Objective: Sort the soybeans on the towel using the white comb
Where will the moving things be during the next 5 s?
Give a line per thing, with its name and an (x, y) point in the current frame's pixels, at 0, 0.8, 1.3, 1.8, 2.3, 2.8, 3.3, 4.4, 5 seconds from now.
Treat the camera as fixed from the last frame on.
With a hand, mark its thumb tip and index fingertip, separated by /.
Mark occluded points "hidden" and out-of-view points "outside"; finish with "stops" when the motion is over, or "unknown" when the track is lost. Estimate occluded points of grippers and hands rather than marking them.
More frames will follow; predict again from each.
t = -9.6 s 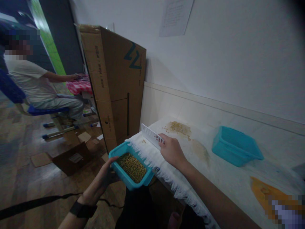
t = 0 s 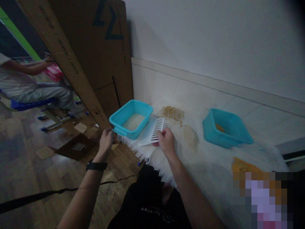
white slotted comb: (153, 132) (173, 137) (177, 133) (161, 122) (178, 119) (177, 127) (158, 135) (172, 135) (185, 140)
left hand: (114, 129)/(115, 129) (117, 133)/(116, 138) (105, 126)/(109, 126) (111, 121)/(111, 121) (118, 120)/(116, 123) (120, 124)/(120, 128) (108, 134)/(109, 130) (146, 162)/(154, 150) (147, 160)/(153, 152)
right hand: (157, 131)/(159, 133) (178, 138)/(179, 141) (181, 129)/(184, 133) (167, 118)/(173, 115) (186, 115)/(184, 115) (182, 124)/(181, 123) (161, 126)/(162, 134) (175, 138)/(171, 136) (189, 144)/(184, 141)

